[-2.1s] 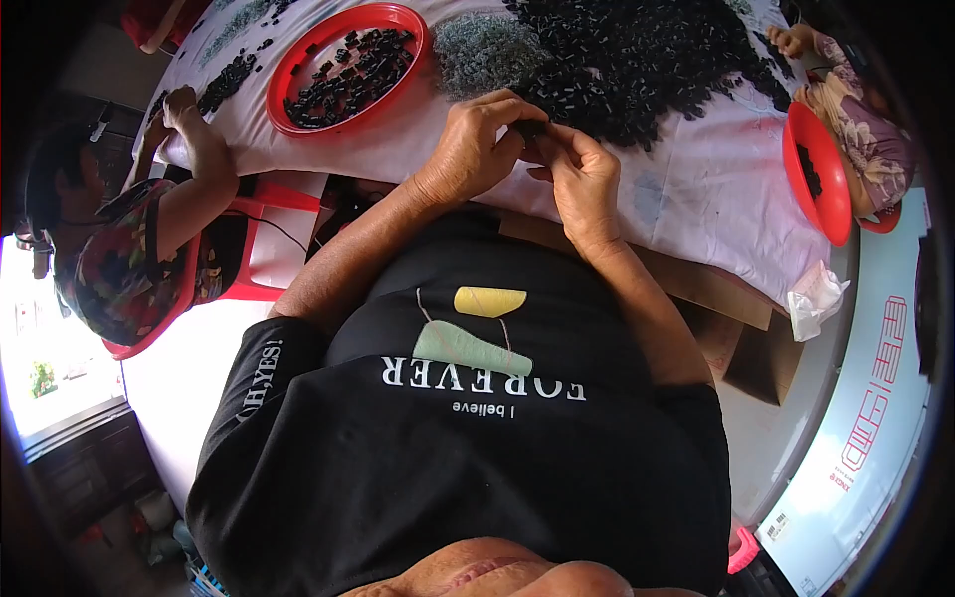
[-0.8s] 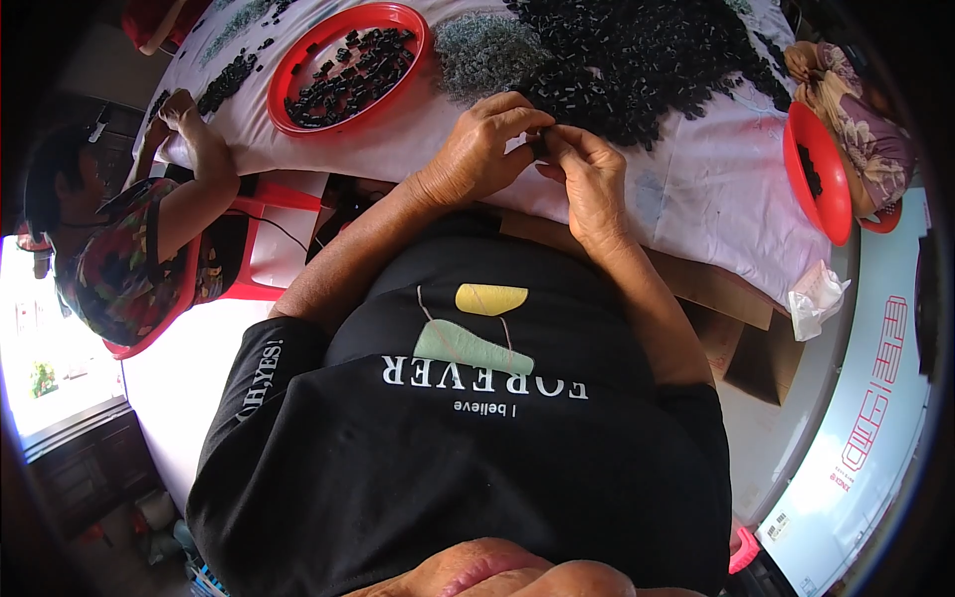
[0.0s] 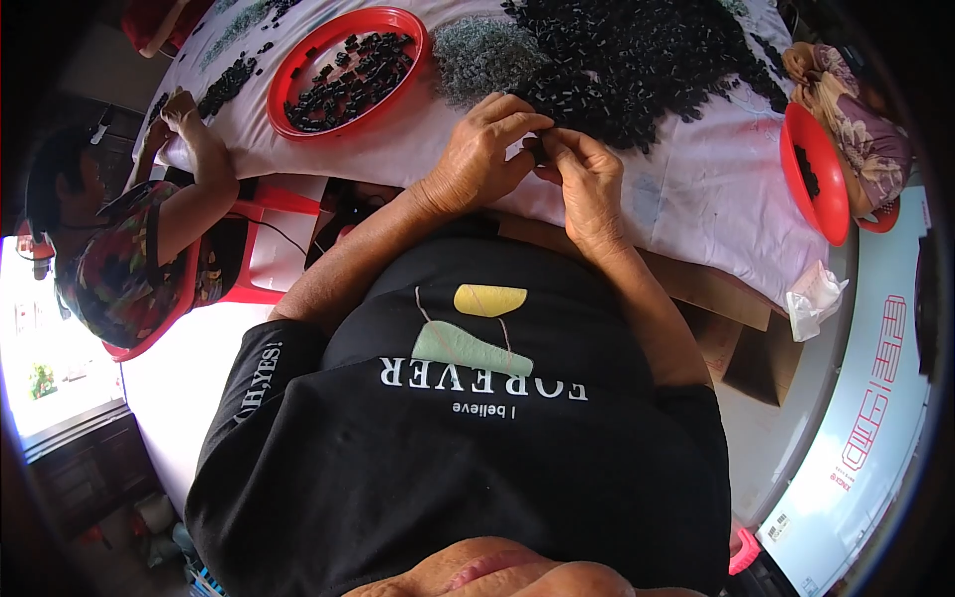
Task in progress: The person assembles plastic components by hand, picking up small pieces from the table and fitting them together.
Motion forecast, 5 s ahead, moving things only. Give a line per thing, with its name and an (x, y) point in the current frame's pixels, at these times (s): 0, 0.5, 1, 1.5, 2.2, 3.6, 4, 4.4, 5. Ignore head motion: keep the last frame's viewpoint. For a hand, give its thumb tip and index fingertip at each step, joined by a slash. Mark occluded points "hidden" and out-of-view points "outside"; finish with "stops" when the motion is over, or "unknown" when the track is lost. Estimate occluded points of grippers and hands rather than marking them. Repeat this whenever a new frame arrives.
right hand: (551, 138)/(540, 132) (552, 139)/(541, 132) (552, 137)/(541, 133) (556, 139)/(545, 136) (553, 141)/(544, 137) (549, 141)/(539, 135) (545, 143)/(536, 137) (538, 152)/(528, 148) (537, 152)/(527, 142)

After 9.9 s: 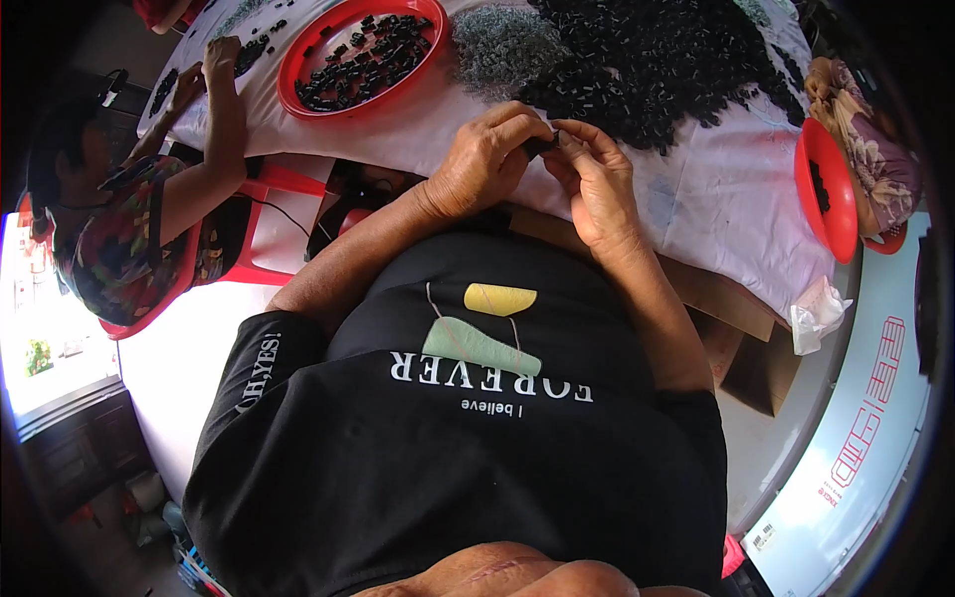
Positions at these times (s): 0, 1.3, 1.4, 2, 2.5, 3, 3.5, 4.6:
small black plastic piece: (554, 139) (619, 117) (620, 117) (623, 114) (611, 112) stops
left hand: (520, 145)/(545, 136) (532, 163)/(554, 148) (521, 149)/(546, 132) (505, 125)/(532, 104) (495, 119)/(524, 97) (344, 104)/(356, 87) (332, 91)/(350, 77) (326, 128)/(339, 100)
right hand: (563, 136)/(559, 125) (628, 116)/(624, 110) (630, 117)/(625, 111) (632, 115)/(629, 107) (622, 115)/(617, 104) stops

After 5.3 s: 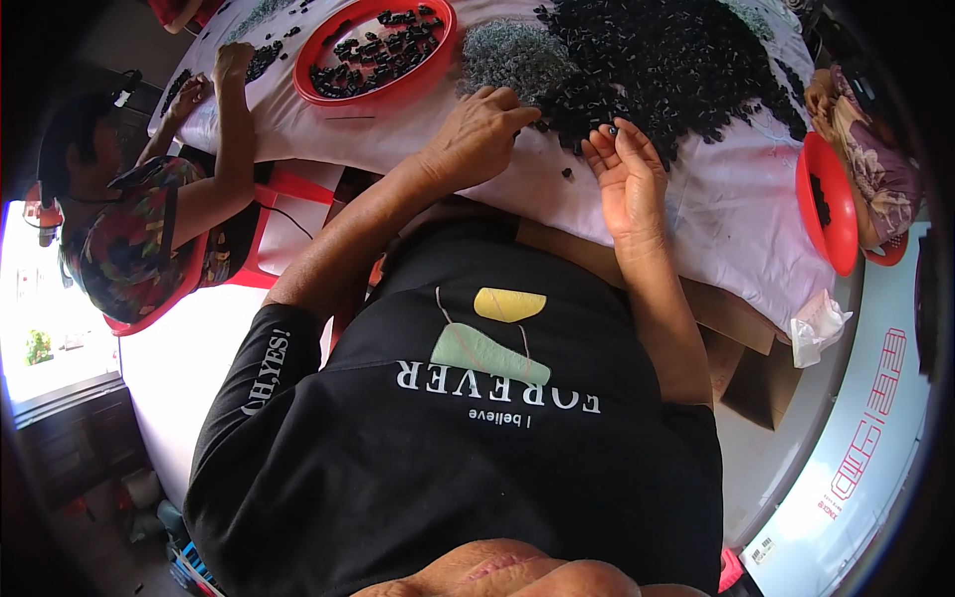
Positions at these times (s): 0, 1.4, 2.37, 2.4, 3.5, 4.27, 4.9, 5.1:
small black plastic piece: (613, 130) (616, 131) (643, 126) (644, 127) (652, 129) (642, 124) (625, 123) (618, 124)
left hand: (507, 133)/(536, 118) (528, 121)/(558, 112) (541, 116)/(569, 103) (541, 117)/(569, 103) (542, 127)/(570, 121) (574, 121)/(581, 116) stops
right hand: (623, 135)/(618, 123) (627, 134)/(621, 122) (651, 130)/(647, 119) (653, 130)/(649, 119) (661, 133)/(656, 124) (651, 130)/(650, 120) (632, 129)/(634, 115) (626, 132)/(626, 117)

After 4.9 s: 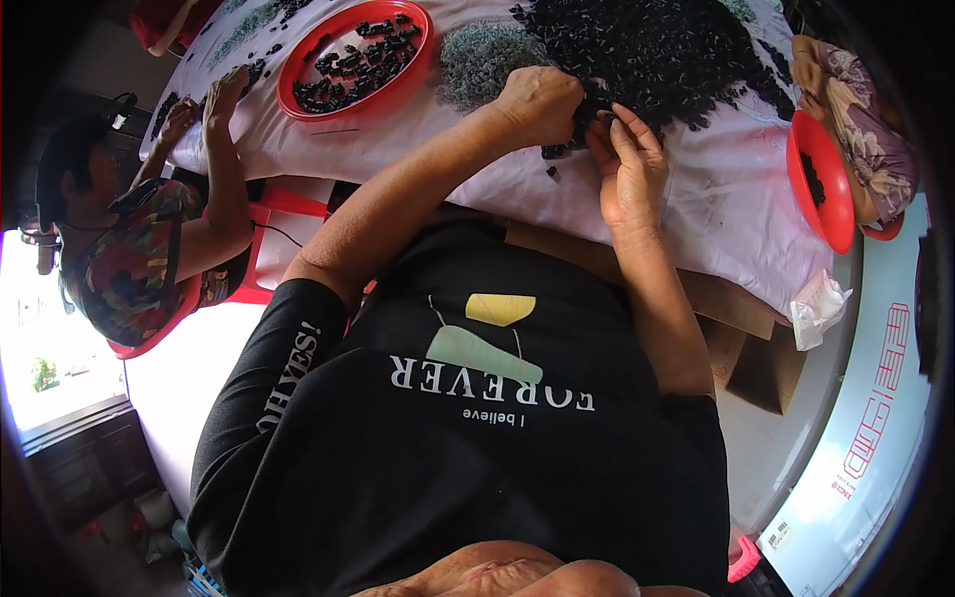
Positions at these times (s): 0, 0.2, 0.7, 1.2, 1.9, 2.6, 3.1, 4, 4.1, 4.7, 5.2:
small black plastic piece: (609, 116) (601, 119) (607, 120) (609, 120) (562, 133) (564, 135) (562, 135) (569, 135) (565, 134) (553, 138) (556, 140)
left hand: (562, 119)/(558, 113) (558, 118)/(557, 113) (538, 114)/(554, 110) (543, 112)/(561, 109) (526, 141)/(536, 134) (516, 135)/(528, 129) (495, 135)/(517, 123) (514, 146)/(527, 140) (517, 139)/(534, 134) (520, 142)/(546, 123) (520, 140)/(548, 126)
right hand: (616, 122)/(617, 108) (609, 126)/(609, 111) (616, 123)/(613, 113) (617, 124)/(615, 114) (570, 139)/(565, 127) (572, 137)/(567, 126) (571, 139)/(564, 127) (578, 138)/(572, 127) (575, 136)/(566, 129) (560, 144)/(557, 140) (560, 143)/(559, 146)

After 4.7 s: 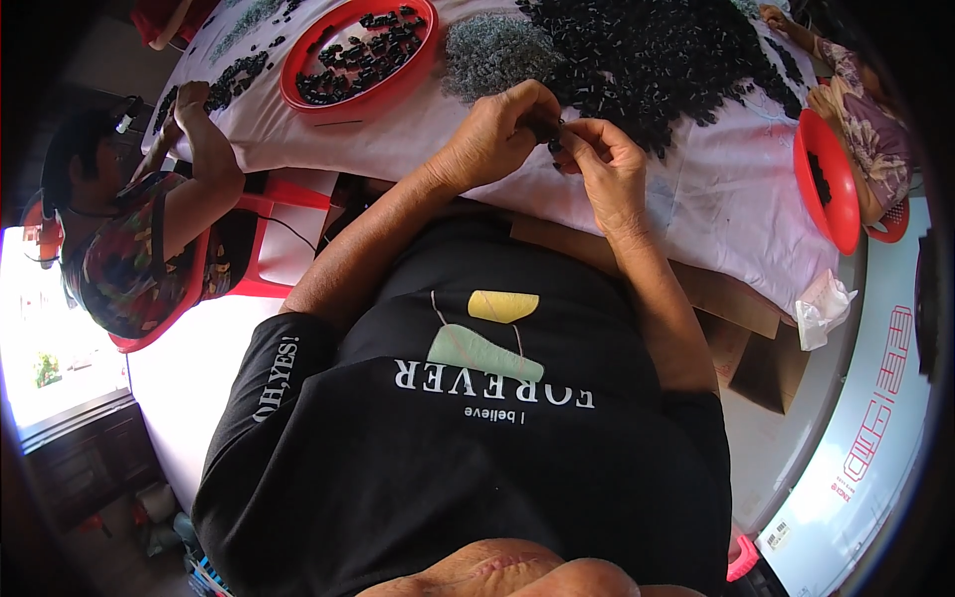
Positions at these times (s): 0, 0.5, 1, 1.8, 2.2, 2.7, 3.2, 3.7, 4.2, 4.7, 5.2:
left hand: (526, 132)/(553, 114) (526, 131)/(554, 116) (552, 134)/(563, 127) (526, 138)/(550, 124) (526, 141)/(553, 123) (524, 130)/(549, 114) (507, 144)/(522, 137) (506, 148)/(514, 142) (525, 141)/(551, 126) (547, 134)/(551, 127) (549, 137)/(553, 128)
right hand: (566, 135)/(563, 131) (567, 134)/(566, 137) (575, 129)/(573, 131) (585, 124)/(581, 120) (579, 127)/(573, 119) (577, 134)/(570, 123) (584, 129)/(580, 118) (583, 130)/(579, 118) (575, 132)/(573, 120) stops

